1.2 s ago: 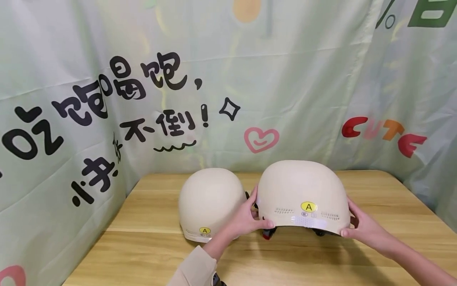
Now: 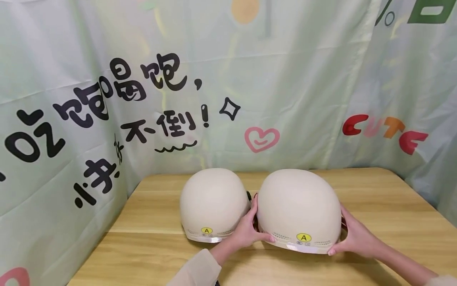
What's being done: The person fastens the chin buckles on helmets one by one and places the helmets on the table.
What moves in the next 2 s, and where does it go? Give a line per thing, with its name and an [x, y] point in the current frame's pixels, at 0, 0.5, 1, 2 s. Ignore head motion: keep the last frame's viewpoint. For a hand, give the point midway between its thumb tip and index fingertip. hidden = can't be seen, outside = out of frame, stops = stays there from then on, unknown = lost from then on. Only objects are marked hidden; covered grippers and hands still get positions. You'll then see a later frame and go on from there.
left hand: [270, 216] [274, 222] [280, 225] unknown

